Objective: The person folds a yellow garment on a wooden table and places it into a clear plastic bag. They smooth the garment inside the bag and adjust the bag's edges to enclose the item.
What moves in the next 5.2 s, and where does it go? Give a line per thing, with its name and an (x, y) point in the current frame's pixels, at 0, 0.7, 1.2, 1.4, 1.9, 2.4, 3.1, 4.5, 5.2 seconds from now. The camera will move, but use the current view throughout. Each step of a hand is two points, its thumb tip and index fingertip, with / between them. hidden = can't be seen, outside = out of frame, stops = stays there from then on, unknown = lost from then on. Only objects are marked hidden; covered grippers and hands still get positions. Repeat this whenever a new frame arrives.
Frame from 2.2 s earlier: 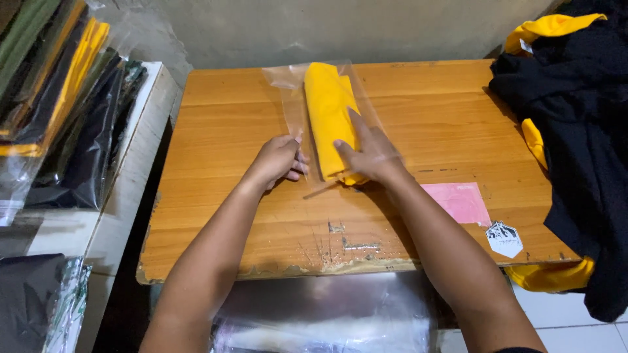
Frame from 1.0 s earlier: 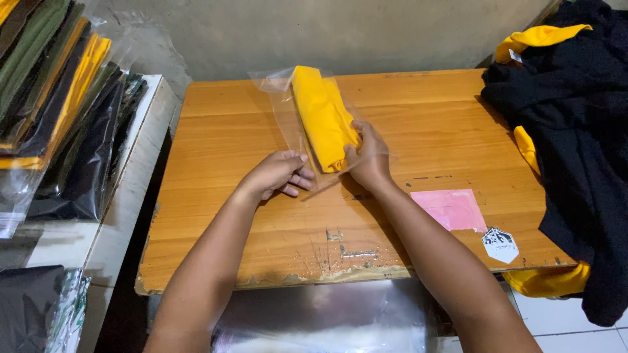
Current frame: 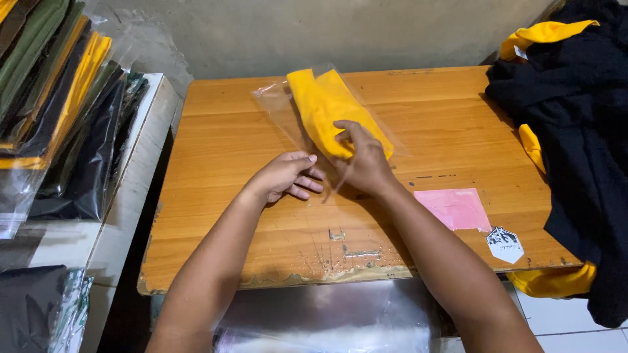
folded yellow garment: (337, 115) (331, 128) (336, 136) (333, 140) (346, 145) (349, 149) (351, 145) (339, 155) (336, 158)
clear plastic bag: (331, 127) (330, 131) (332, 136) (331, 139) (342, 143) (347, 147) (348, 143) (339, 157) (334, 160)
left hand: (316, 157)/(320, 167) (294, 154)/(296, 157) (296, 159)/(297, 162) (293, 161)/(294, 166) (314, 170)/(314, 174) (317, 176)/(319, 179) (311, 166)/(312, 171) (270, 134)/(274, 135) (266, 120)/(273, 131)
right hand: (334, 163)/(336, 127) (338, 170)/(314, 162) (332, 180)/(294, 146) (344, 194)/(298, 163) (327, 163)/(332, 165) (328, 124)/(339, 97) (338, 118)/(330, 102) (287, 153)/(292, 124) (279, 160)/(293, 153)

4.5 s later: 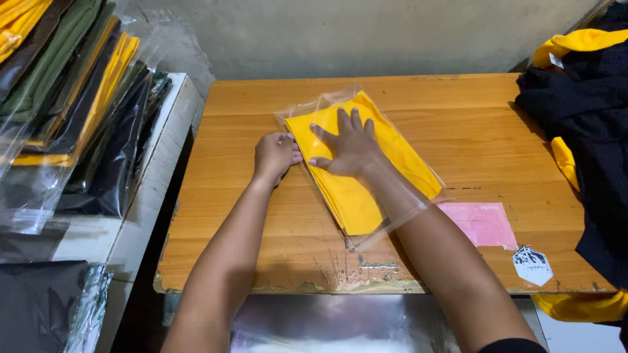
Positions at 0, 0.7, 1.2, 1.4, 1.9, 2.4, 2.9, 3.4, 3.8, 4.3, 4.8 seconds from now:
folded yellow garment: (360, 161) (356, 164) (354, 166) (353, 168) (353, 170) (355, 170) (352, 170) (352, 171) (354, 168) (353, 165) (354, 156)
clear plastic bag: (359, 163) (354, 166) (353, 167) (352, 168) (351, 170) (353, 172) (351, 172) (351, 173) (355, 170) (353, 167) (354, 157)
left hand: (291, 136)/(294, 137) (287, 122)/(293, 133) (283, 121)/(288, 131) (278, 124)/(285, 131) (283, 130)/(282, 139) (288, 124)/(288, 137) (283, 128)/(282, 137) (282, 131)/(281, 138) (304, 142)/(290, 118) (300, 142)/(285, 127) (344, 167)/(326, 138)
right hand: (306, 157)/(313, 128) (298, 163)/(312, 157) (301, 167)/(305, 166) (301, 167)/(304, 166) (308, 151)/(314, 124) (306, 157)/(302, 124) (298, 137)/(313, 107) (311, 201)/(324, 168) (311, 188)/(315, 158) (330, 203)/(343, 154) (340, 166)/(358, 127)

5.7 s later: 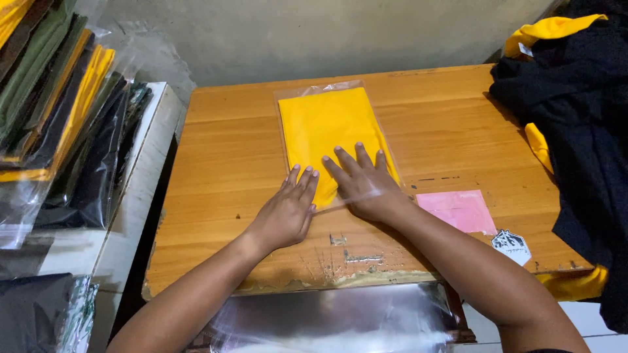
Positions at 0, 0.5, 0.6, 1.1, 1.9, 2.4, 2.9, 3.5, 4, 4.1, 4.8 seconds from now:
folded yellow garment: (334, 145) (327, 137) (329, 136) (327, 135) (324, 136) (323, 133) (324, 131) (324, 126) (321, 125) (322, 126) (330, 132)
clear plastic bag: (335, 146) (327, 140) (330, 139) (328, 139) (325, 138) (325, 137) (325, 134) (325, 129) (323, 129) (324, 130) (331, 135)
left hand: (312, 207)/(318, 177) (305, 201)/(309, 173) (301, 197)/(304, 169) (307, 199)/(309, 175) (297, 195)/(297, 174) (310, 195)/(306, 177) (297, 185)/(300, 177) (305, 170)/(313, 161) (304, 173)/(311, 162) (304, 174)/(312, 163) (307, 184)/(315, 177)
right hand: (344, 187)/(327, 162) (338, 174)/(334, 143) (340, 179)/(334, 148) (353, 182)/(344, 154) (352, 187)/(356, 153) (361, 179)/(364, 172) (350, 172)/(348, 160) (359, 157)/(357, 151) (355, 162)/(354, 158) (360, 159)/(359, 154) (357, 166)/(352, 157)

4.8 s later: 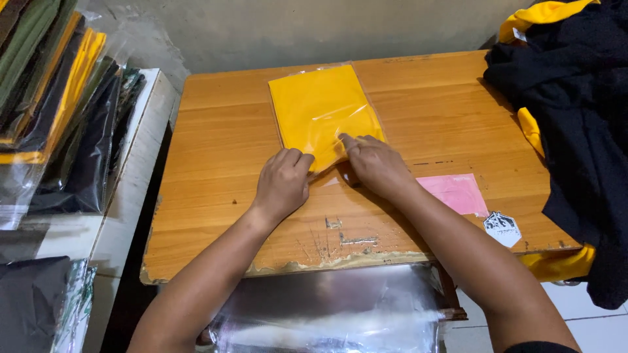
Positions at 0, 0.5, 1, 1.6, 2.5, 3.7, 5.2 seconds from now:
folded yellow garment: (325, 117) (326, 118) (329, 124) (327, 127) (338, 157) (329, 160) (326, 156)
clear plastic bag: (326, 120) (327, 121) (330, 129) (329, 133) (340, 167) (331, 169) (328, 165)
left hand: (302, 169)/(310, 161) (305, 181)/(316, 156) (296, 190)/(309, 162) (322, 144)/(307, 107) (336, 139)/(317, 105) (335, 161)/(315, 122) (304, 137)/(276, 114)
right hand: (351, 151)/(347, 142) (338, 175)/(323, 152) (347, 195)/(362, 190) (330, 147)/(331, 107) (334, 148)/(332, 108) (330, 161)/(331, 121) (335, 140)/(352, 109)

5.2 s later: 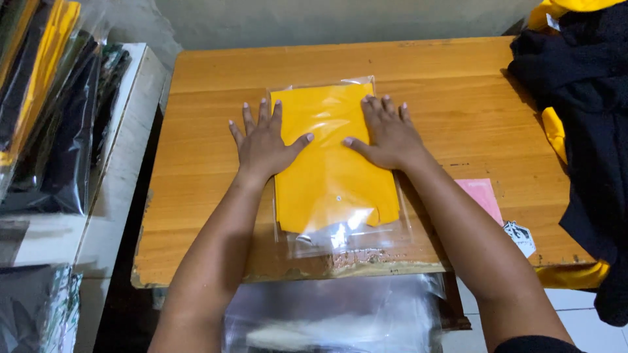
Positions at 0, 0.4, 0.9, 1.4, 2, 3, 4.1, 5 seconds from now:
folded yellow garment: (332, 155) (332, 155) (333, 151) (334, 154) (335, 153) (335, 151) (333, 153) (338, 125)
clear plastic bag: (334, 165) (334, 166) (335, 161) (336, 164) (336, 161) (338, 160) (336, 162) (340, 131)
left hand: (309, 134)/(278, 106) (333, 173)/(319, 132) (338, 170)/(323, 134) (341, 179)/(314, 129) (345, 203)/(331, 140) (332, 228)/(331, 139) (327, 172)/(326, 135) (343, 213)/(329, 185)
right hand: (343, 139)/(363, 102) (327, 191)/(326, 131) (322, 202)/(327, 134) (332, 215)/(334, 134) (334, 215)/(333, 135) (350, 211)/(338, 133) (353, 194)/(341, 147) (364, 137)/(371, 125)

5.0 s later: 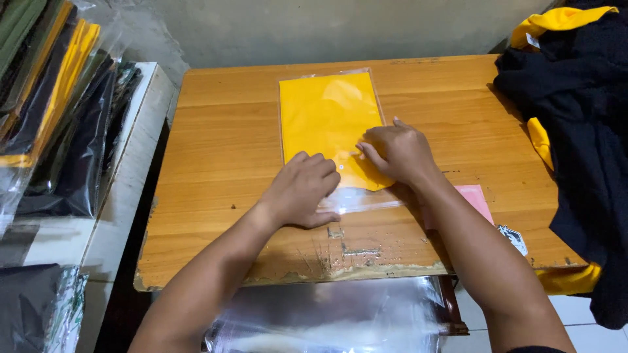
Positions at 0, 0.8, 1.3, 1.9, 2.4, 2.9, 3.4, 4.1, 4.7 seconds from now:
folded yellow garment: (334, 134) (332, 130) (334, 133) (333, 130) (335, 127) (336, 130) (333, 121) (332, 113) (331, 107)
clear plastic bag: (336, 140) (333, 134) (335, 136) (334, 132) (336, 131) (337, 134) (334, 125) (333, 116) (332, 116)
left hand: (339, 217)/(326, 190) (339, 190)/(337, 187) (330, 176)/(330, 179) (327, 173)/(325, 178) (306, 193)/(305, 172) (297, 197)/(296, 181) (291, 180)/(293, 165) (282, 166)/(286, 153) (281, 165)/(287, 156)
right hand: (359, 145)/(365, 135) (367, 192)/(364, 181) (335, 262)/(340, 261) (328, 191)/(325, 156) (343, 184)/(322, 147) (343, 182)/(319, 151) (330, 174)/(317, 134) (334, 161)/(334, 149) (331, 157)/(326, 145)

